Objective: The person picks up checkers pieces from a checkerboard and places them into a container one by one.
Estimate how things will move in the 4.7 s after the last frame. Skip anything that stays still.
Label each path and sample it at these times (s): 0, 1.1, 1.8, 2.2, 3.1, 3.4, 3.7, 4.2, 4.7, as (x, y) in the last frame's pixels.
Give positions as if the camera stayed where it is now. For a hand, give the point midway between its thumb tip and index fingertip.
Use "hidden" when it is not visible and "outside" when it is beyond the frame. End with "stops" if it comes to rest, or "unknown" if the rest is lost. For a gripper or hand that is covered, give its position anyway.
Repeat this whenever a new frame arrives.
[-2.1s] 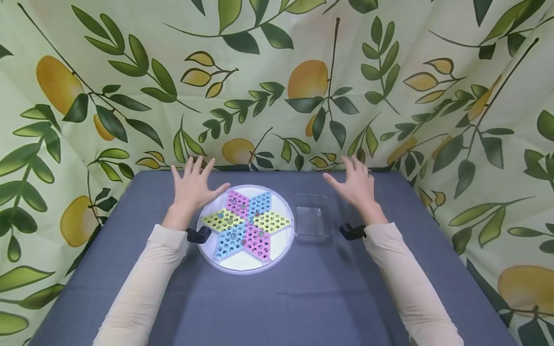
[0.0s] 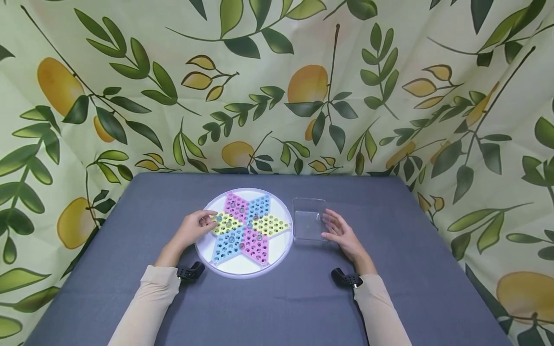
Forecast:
blue glass marble: (219, 218) (219, 219) (220, 216) (227, 215) (263, 221) (277, 222) (287, 226) (296, 228) (298, 230)
left hand: (217, 221) (219, 221) (221, 219) (228, 218) (267, 224) (280, 226) (291, 229) (300, 231) (302, 233)

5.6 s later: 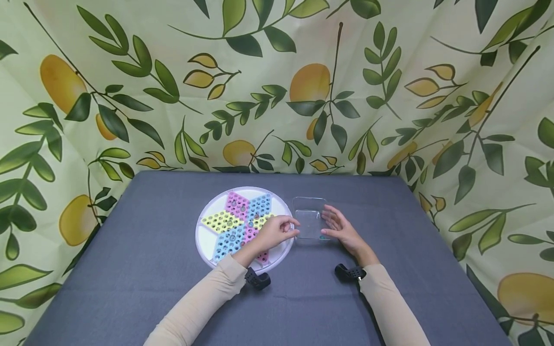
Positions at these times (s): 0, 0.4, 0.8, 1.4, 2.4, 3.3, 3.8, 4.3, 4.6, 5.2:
clear dark glass marble: (232, 205) (232, 205) (232, 205) (232, 205) (232, 205) (232, 204) (233, 203) (233, 203) (236, 199) (244, 200)
left hand: (302, 230) (295, 227) (286, 224) (261, 212) (236, 202) (235, 202) (235, 204) (235, 203) (236, 199) (245, 200)

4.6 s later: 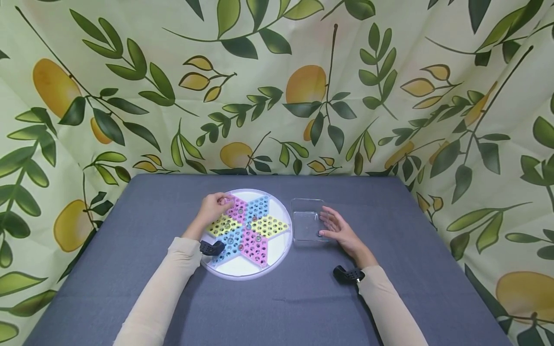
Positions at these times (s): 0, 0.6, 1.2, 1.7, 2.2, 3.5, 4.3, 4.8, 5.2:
clear dark glass marble: (233, 201) (241, 202) (258, 210) (276, 217) (288, 224) (317, 238) stops
left hand: (234, 202) (242, 202) (261, 211) (278, 218) (292, 226) (299, 232) (286, 227) (261, 223) (243, 221)

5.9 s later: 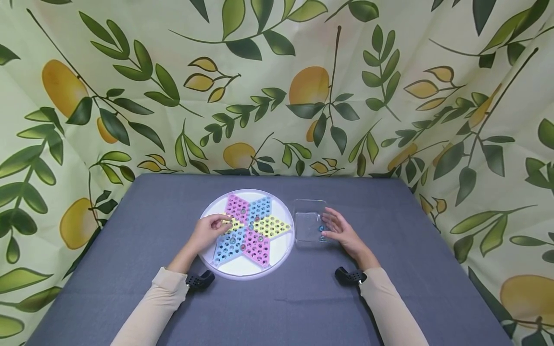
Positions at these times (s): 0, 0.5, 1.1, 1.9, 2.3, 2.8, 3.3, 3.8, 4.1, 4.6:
yellow-green glass marble: (229, 226) (229, 226) (230, 225) (238, 223) (251, 220) (266, 221) (284, 224) (294, 228) (297, 230) (322, 238)
left hand: (232, 225) (231, 227) (232, 228) (241, 224) (253, 223) (269, 223) (287, 226) (297, 230) (301, 233) (301, 234)

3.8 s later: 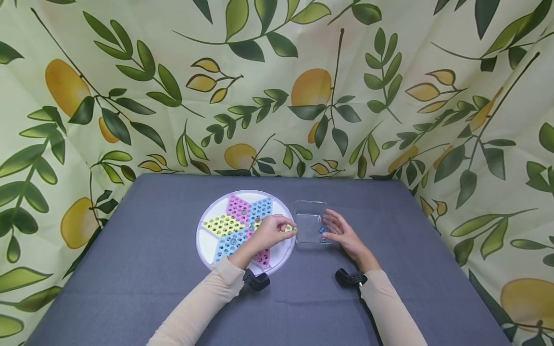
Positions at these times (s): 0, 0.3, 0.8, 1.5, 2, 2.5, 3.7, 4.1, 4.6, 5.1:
yellow-green glass marble: (295, 229) (298, 231) (323, 240) stops
left hand: (299, 232) (302, 234) (302, 235) (298, 234) (285, 232) (268, 224) (248, 213) stops

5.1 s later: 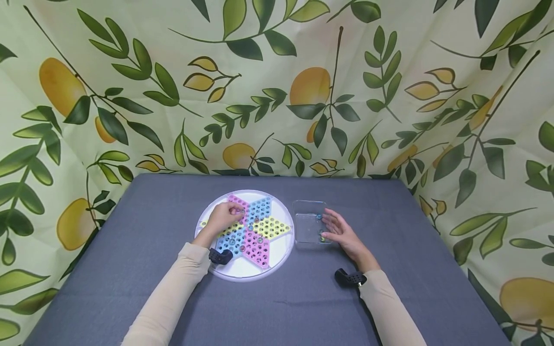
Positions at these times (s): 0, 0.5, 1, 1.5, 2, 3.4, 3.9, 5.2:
clear grayish glass marble: (242, 212) (245, 211) (255, 209) (268, 212) (282, 218) (298, 231) hidden hidden
left hand: (244, 214) (247, 212) (257, 211) (271, 214) (285, 221) (302, 234) (302, 234) (279, 227)

